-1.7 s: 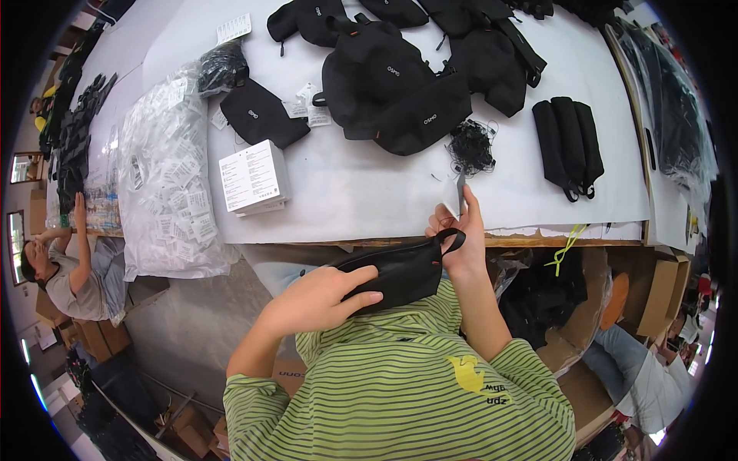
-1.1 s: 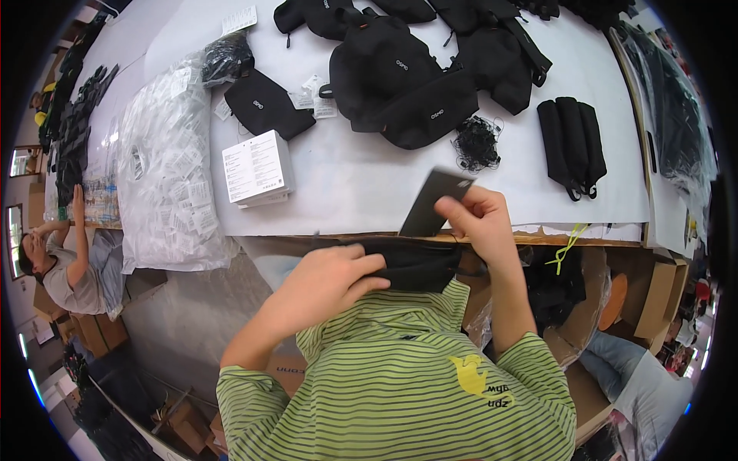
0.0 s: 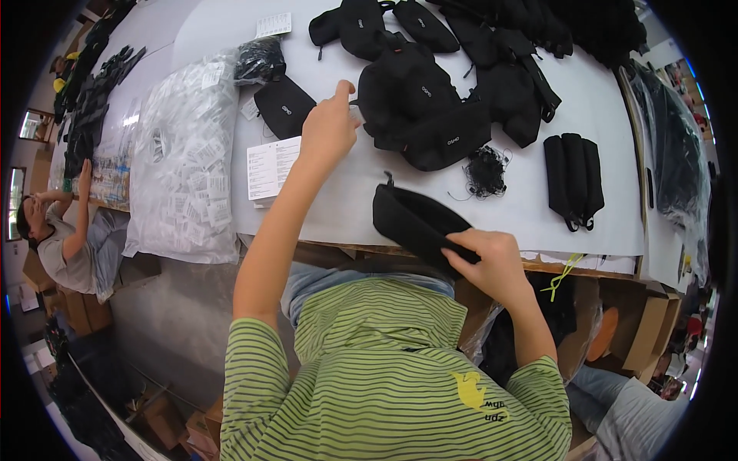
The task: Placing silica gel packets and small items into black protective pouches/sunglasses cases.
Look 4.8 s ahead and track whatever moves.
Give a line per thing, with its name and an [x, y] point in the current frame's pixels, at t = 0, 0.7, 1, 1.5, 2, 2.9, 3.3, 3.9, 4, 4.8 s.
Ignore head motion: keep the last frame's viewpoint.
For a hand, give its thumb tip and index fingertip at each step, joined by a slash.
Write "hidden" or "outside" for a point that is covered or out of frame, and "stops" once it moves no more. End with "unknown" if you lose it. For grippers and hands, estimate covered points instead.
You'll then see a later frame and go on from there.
black zip pouch: [420, 227] [366, 188] [365, 190] [375, 203] [392, 220] [388, 232] [349, 212] [348, 196] [361, 197] [421, 223]
left hand: [358, 121]/[351, 101] [374, 194]/[373, 177] [366, 192]/[368, 176] [373, 205]/[374, 184] [395, 224]/[398, 201] [391, 207]/[398, 198] [345, 184]/[361, 184] [332, 182]/[346, 175] [341, 186]/[359, 180] [353, 219]/[354, 192]
right hand: [447, 256]/[449, 243] [412, 225]/[421, 207] [404, 227]/[419, 209] [439, 216]/[428, 215] [416, 225]/[423, 207] [422, 202]/[428, 198] [390, 268]/[397, 264] [399, 251]/[415, 210] [397, 258]/[384, 216] [476, 241]/[467, 210]

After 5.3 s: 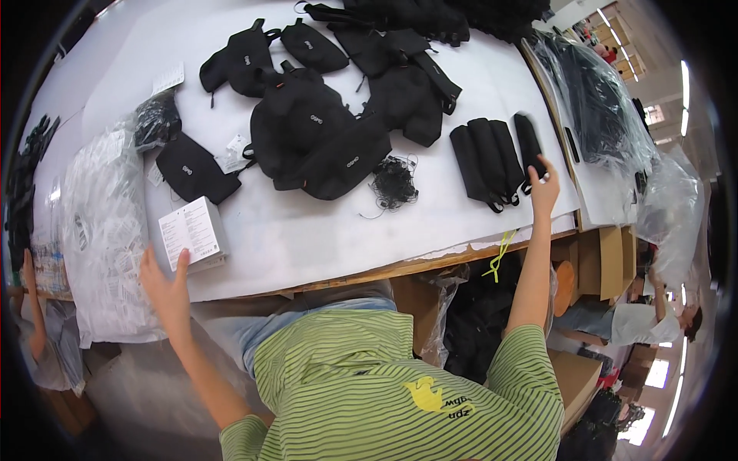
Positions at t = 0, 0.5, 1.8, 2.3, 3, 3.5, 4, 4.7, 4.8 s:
black zip pouch: [529, 145] [513, 154] stops
black zip pouch: [345, 159] [345, 159] [345, 159] [345, 159] [345, 159] [346, 176] [345, 215] [324, 227] [326, 226]
folded paper hang tag: [189, 232] [179, 237] [290, 270] [305, 278] [328, 284] [338, 264] [330, 275] [313, 295] [311, 289]
black tag string: hidden hidden hidden [328, 253] [332, 267] [346, 246] [335, 266] [325, 279] [324, 278]
left hand: [179, 253]/[147, 245] [176, 261]/[157, 252] [302, 264]/[292, 257] [310, 274]/[305, 261] [321, 270]/[321, 269] [316, 238]/[310, 230] [313, 265]/[321, 254] [281, 272]/[281, 268] [297, 278]/[294, 271]
right hand: [533, 170]/[541, 158] [404, 207]/[405, 200] [383, 200]/[385, 196] [330, 259]/[333, 250] [337, 271]/[337, 269] [349, 260]/[350, 261] [341, 275]/[343, 272] [346, 277]/[346, 264] [347, 274]/[349, 263]

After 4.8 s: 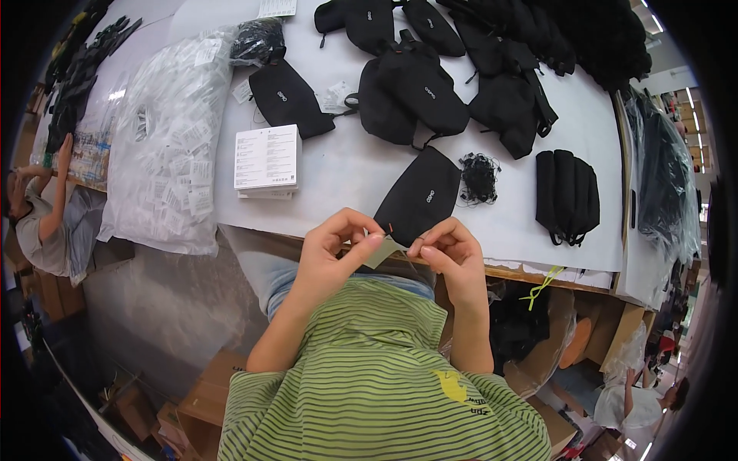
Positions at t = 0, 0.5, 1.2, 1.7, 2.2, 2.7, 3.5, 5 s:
black zip pouch: [420, 196] [422, 196] [422, 196] [422, 196] [444, 211] [408, 235] [399, 234] [380, 194]
folded paper hang tag: [384, 251] hidden hidden hidden [439, 319] hidden hidden [481, 267]
black tag string: [401, 245] [411, 250] [406, 255] hidden hidden hidden hidden [461, 233]
left hand: [375, 235]/[375, 228] [399, 255]/[398, 249] [400, 255]/[397, 254] [411, 273]/[407, 270] [435, 285]/[439, 271] [393, 253]/[408, 241] [375, 253]/[397, 241] [380, 224]/[380, 184]
right hand: [423, 249]/[429, 239] [426, 236]/[425, 228] [411, 247]/[415, 235] [426, 232]/[427, 219] [448, 229]/[453, 206] [438, 239]/[431, 214] [427, 236]/[419, 204] [468, 279]/[479, 242]

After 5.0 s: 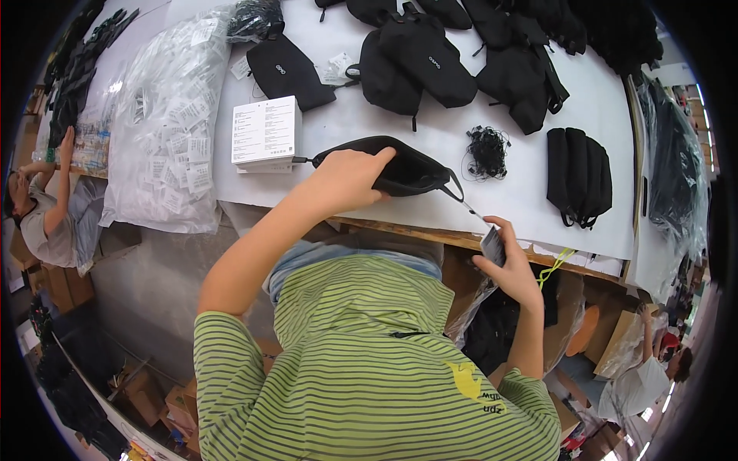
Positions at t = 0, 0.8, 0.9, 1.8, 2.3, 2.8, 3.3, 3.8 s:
black zip pouch: [386, 166] [392, 173] [393, 172] [385, 172] [381, 155] [381, 153] [379, 147] [387, 173]
folded paper hang tag: [492, 247] [498, 157] [498, 159] [403, 165] hidden hidden hidden hidden
black tag string: [472, 210] [478, 186] [478, 188] hidden hidden hidden hidden hidden
white silica gel packet: hidden hidden hidden hidden [345, 57] [361, 49] hidden hidden
left hand: [386, 197]/[387, 155] [383, 199]/[384, 171] [384, 199]/[384, 171] [381, 198]/[383, 177] [351, 72]/[346, 56] [352, 60]/[347, 56] [370, 170]/[339, 134] [394, 184]/[391, 163]
right hand: [479, 259]/[491, 220] [494, 148]/[481, 145] [489, 154]/[478, 149] [432, 161]/[435, 161] [405, 184]/[426, 167] [411, 183]/[420, 174] [414, 189]/[423, 178] [452, 169]/[425, 161]

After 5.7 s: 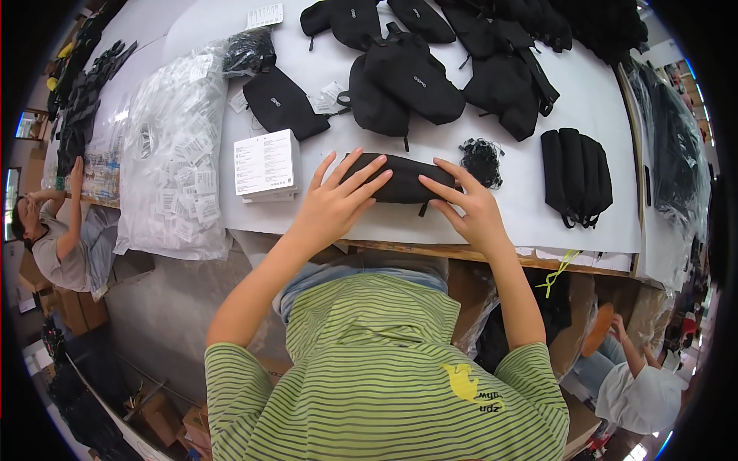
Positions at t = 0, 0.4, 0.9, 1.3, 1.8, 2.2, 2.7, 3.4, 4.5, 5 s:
black zip pouch: [400, 180] [396, 181] [567, 148] [606, 180] stops
folded paper hang tag: [264, 163] [264, 163] [264, 163] [264, 163] [255, 162] [255, 162] [277, 166] [324, 189] [403, 237] [407, 236]
bundle of black tag strings: [481, 161] [481, 161] [481, 161] [481, 161] [481, 161] [481, 161] [504, 167] [481, 179] stops
black tag string: hidden hidden hidden hidden hidden [507, 178] [543, 160] [526, 220] [438, 229] [426, 225]
left hand: [370, 200]/[388, 171] [357, 191]/[378, 175] [277, 165]/[283, 135] [246, 174]/[218, 153] [243, 168]/[223, 156] [243, 164]/[232, 162] [269, 168]/[253, 154] [340, 190]/[315, 164] [420, 237]/[419, 219] [402, 237]/[408, 226]
right hand: [436, 203]/[424, 177] [439, 203]/[426, 184] [591, 192]/[599, 174] [612, 195]/[616, 190] [512, 181]/[516, 174] [520, 178]/[526, 181] [575, 152]/[581, 145] [552, 226]/[555, 218] [444, 234]/[445, 232] [428, 230]/[432, 226]

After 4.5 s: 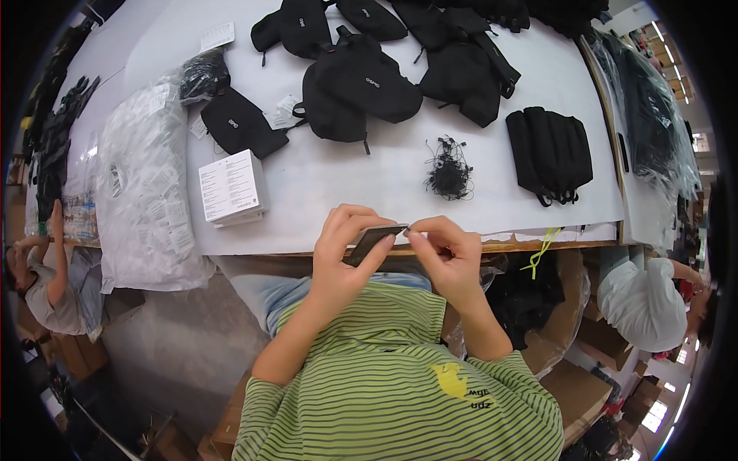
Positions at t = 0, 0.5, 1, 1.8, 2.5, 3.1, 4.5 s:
black zip pouch: [331, 112] [331, 112] [331, 112] [378, 155] [324, 157] [329, 169] [316, 180]
folded paper hang tag: [374, 242] [376, 240] [380, 251] [373, 232] hidden hidden [376, 258]
black tag string: [407, 229] [394, 227] [385, 215] [365, 204] [367, 199] hidden [366, 230]
left hand: [389, 240]/[386, 223] [371, 243]/[376, 232] [376, 206]/[372, 203] [369, 186]/[357, 170] [344, 205]/[331, 192] [348, 236]/[345, 218] [357, 235]/[356, 238]
right hand: [414, 234]/[415, 232] [397, 232]/[400, 227] [393, 232]/[393, 236] [370, 209]/[369, 209] [378, 202]/[380, 195] [363, 234]/[366, 226] [368, 234]/[369, 236]

